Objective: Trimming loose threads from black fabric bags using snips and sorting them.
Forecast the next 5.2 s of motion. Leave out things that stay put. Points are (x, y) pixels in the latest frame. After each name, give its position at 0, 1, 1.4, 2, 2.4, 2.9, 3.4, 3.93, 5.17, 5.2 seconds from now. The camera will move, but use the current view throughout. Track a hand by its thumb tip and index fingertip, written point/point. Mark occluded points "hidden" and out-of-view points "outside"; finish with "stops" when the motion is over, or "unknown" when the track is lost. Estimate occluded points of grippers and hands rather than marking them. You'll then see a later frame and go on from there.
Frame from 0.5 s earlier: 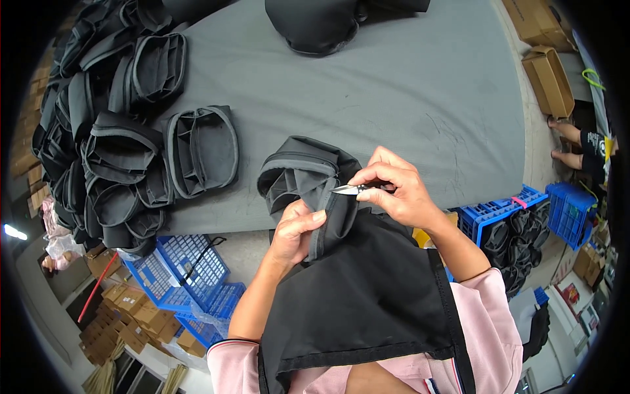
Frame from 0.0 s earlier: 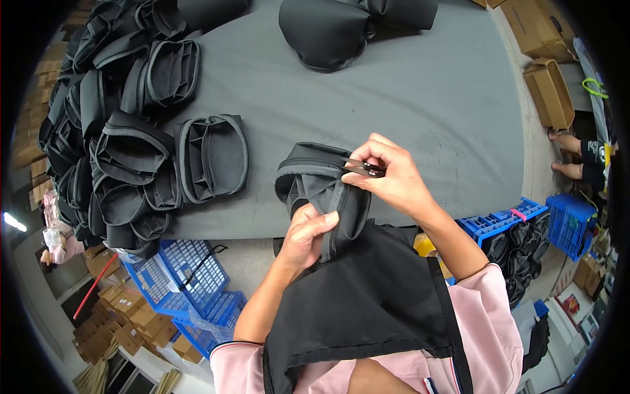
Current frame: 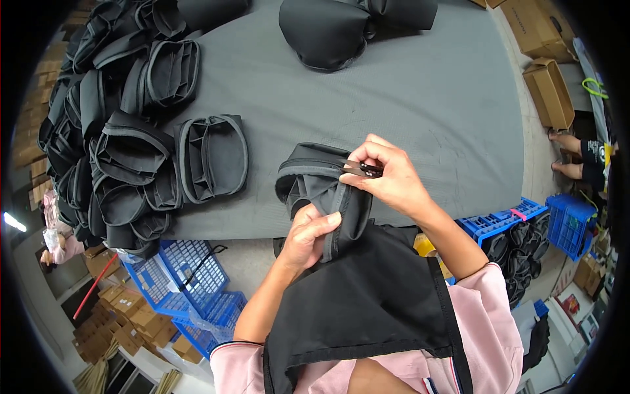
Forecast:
black fabric bag with gray trim: (323, 196) (316, 175) (314, 180) (300, 192) (301, 192) (300, 192) (300, 192) (306, 181) (304, 187) (305, 187)
black thread snips: (363, 169) (370, 172) (379, 170) (377, 160) (366, 189) (362, 189) (363, 189) (374, 168) (374, 175) (374, 177)
left hand: (335, 213)/(331, 219) (325, 164)/(333, 160) (366, 190)/(348, 184) (339, 170)/(328, 173) (340, 168)/(325, 177) (340, 168)/(330, 172) (341, 167)/(325, 177) (352, 191)/(321, 174) (339, 172)/(323, 177) (340, 173)/(324, 178)
right hand: (346, 179)/(356, 168) (357, 173)/(368, 161) (367, 169)/(372, 161) (365, 163)/(367, 153) (358, 197)/(359, 182) (360, 194)/(362, 184) (361, 193)/(362, 183) (355, 178)/(359, 172) (359, 180)/(357, 174) (362, 181)/(360, 174)

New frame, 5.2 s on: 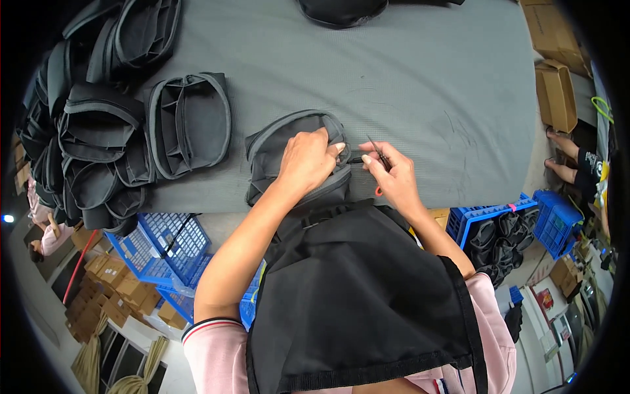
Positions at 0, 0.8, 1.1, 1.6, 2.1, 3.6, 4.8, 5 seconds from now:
black fabric bag with gray trim: (297, 160) (298, 164) (300, 163) (300, 164) (306, 166) (306, 195) (308, 202) (307, 202)
black thread snips: (379, 155) (367, 165) (366, 162) (349, 126) (383, 139) (358, 177) (357, 201) (364, 202)
left hand: (340, 146)/(320, 150) (343, 147)/(325, 152) (342, 147)/(328, 148) (346, 156)/(328, 155) (355, 159)/(340, 148) (341, 200)/(338, 173) (321, 173)/(327, 172) (321, 173)/(327, 172)
right hand: (364, 158)/(363, 149) (373, 171)/(370, 159) (373, 171)/(372, 156) (331, 144)/(347, 128) (363, 140)/(371, 133) (356, 183)/(361, 169) (354, 207)/(357, 193) (358, 209)/(362, 193)

